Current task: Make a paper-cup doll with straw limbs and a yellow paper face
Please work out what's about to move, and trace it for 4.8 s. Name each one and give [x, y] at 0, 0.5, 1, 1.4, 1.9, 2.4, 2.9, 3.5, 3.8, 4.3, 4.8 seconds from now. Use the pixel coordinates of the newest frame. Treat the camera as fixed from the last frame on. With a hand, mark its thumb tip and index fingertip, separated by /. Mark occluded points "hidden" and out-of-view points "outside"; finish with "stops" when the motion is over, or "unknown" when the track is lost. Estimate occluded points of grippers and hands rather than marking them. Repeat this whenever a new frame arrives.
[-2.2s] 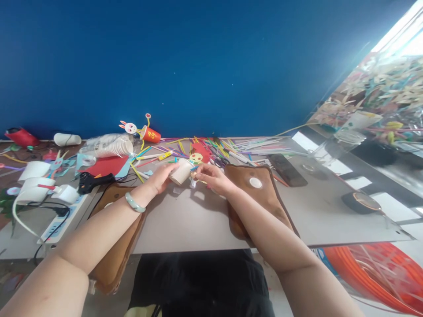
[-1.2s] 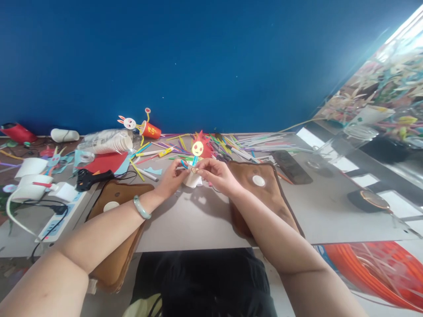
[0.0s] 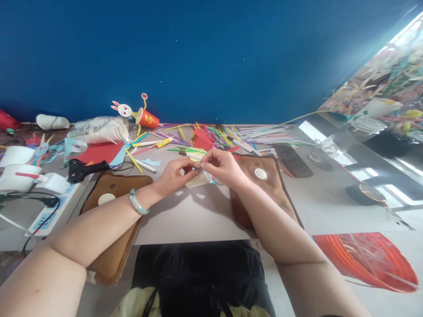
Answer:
paper-cup doll with yellow face: [197, 177] [198, 178] [198, 179] [199, 179] [200, 178] [201, 177] [196, 159] [196, 153] stops
left hand: [199, 170]/[196, 172] [199, 171]/[198, 172] [199, 170]/[198, 173] [200, 173]/[196, 176] [201, 168]/[197, 175] [200, 164]/[195, 175] [184, 145]/[185, 153] [178, 142]/[181, 152] [183, 148]/[185, 153] [176, 142]/[176, 141] [175, 142]/[174, 140]
right hand: [199, 165]/[205, 165] [200, 165]/[206, 165] [200, 165]/[206, 166] [202, 165]/[203, 167] [204, 166]/[199, 168] [206, 161]/[205, 162] [219, 153]/[227, 147] [193, 165]/[211, 136] stops

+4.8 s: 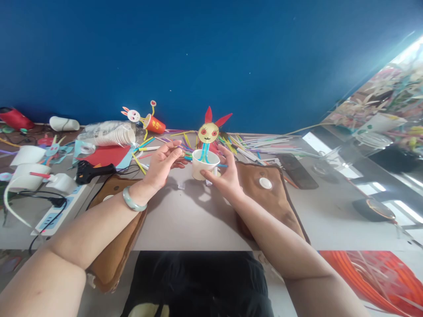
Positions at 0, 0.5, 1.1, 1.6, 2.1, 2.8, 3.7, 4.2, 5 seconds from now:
paper-cup doll with yellow face: [204, 161] [204, 161] [205, 161] [206, 160] [205, 160] [205, 160] [205, 161] [203, 160] [189, 154]
left hand: [183, 149]/[181, 146] [184, 151]/[181, 150] [185, 151]/[184, 154] [185, 152]/[185, 151] [182, 151]/[179, 154] [186, 153]/[182, 155] [186, 152]/[184, 156] [199, 178]/[197, 163] [189, 164]/[187, 159]
right hand: [201, 171]/[217, 145] [201, 171]/[217, 146] [201, 171]/[218, 146] [202, 171]/[219, 146] [201, 173]/[219, 145] [202, 173]/[219, 145] [200, 172]/[218, 146] [199, 173]/[218, 144] [239, 187]/[243, 186]

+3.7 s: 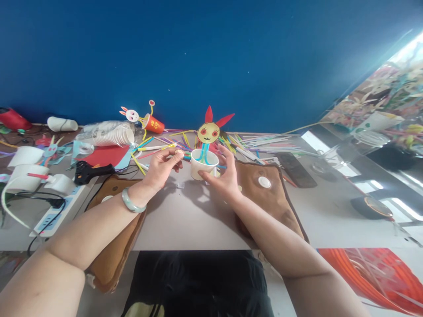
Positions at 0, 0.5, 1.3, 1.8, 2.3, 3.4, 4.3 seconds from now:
paper-cup doll with yellow face: [204, 160] [202, 160] [188, 154] [186, 156] [186, 157] hidden [178, 157]
small yellow paper circle: hidden hidden [238, 189] [237, 192] hidden [202, 182] [199, 177]
left hand: [185, 152]/[183, 156] [198, 177]/[196, 163] [188, 164]/[186, 158] [188, 166]/[184, 160] [187, 164]/[182, 161] unknown
right hand: [199, 172]/[217, 145] [198, 173]/[217, 144] [239, 186]/[243, 185] [240, 193]/[240, 191] [220, 177]/[218, 179] [209, 176]/[206, 179] [198, 179]/[204, 179]

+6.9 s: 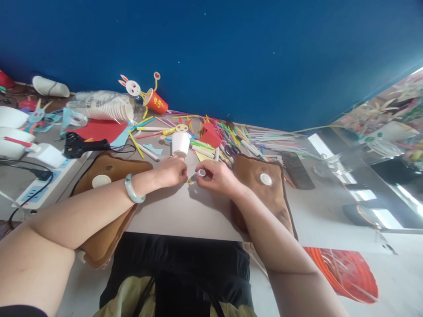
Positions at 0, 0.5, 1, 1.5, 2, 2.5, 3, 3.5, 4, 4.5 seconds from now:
left hand: [185, 175]/[183, 178] [178, 186]/[178, 193] [178, 200]/[188, 193] [179, 201]/[191, 191] stops
right hand: [200, 177]/[197, 174] [199, 176]/[196, 173] [198, 176]/[197, 173] [194, 176]/[193, 174] [196, 174]/[196, 172] [192, 175]/[193, 173] [191, 176]/[191, 173] [193, 176]/[193, 173] [197, 176]/[198, 174] [200, 178]/[199, 178]

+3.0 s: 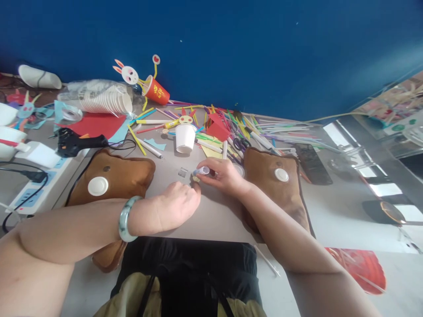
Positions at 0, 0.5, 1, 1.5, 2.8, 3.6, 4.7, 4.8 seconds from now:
clear glue bottle with blue tip: [202, 172] [205, 172] [209, 172] [212, 174] [209, 176] [209, 177] [209, 175] [211, 173]
right hand: [198, 175]/[198, 171] [201, 175]/[200, 171] [205, 174]/[206, 172] [208, 177]/[207, 176] stops

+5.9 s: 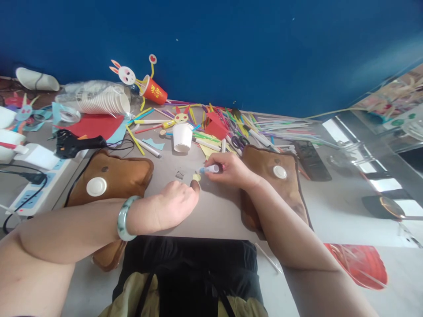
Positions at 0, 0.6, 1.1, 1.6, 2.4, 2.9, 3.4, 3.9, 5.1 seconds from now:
clear glue bottle with blue tip: [211, 169] [213, 168] [213, 168] [212, 170] [212, 174] [212, 176] [237, 129] [209, 154] [201, 156]
small clear plastic cap: [180, 174] [180, 174] [180, 174] [180, 174] [180, 174] [180, 174] [180, 174] [180, 174] [189, 155]
left hand: [184, 198]/[198, 187] [183, 198]/[198, 186] [183, 197]/[198, 185] [184, 200]/[199, 188] [188, 171]/[189, 175] [188, 178]/[194, 179] stops
right hand: [208, 173]/[207, 171] [209, 171]/[208, 169] [208, 172]/[208, 168] [209, 174]/[208, 172] [212, 178]/[208, 177] [211, 179]/[210, 178] [246, 127]/[243, 135] [213, 158]/[210, 155] [205, 160]/[204, 158]

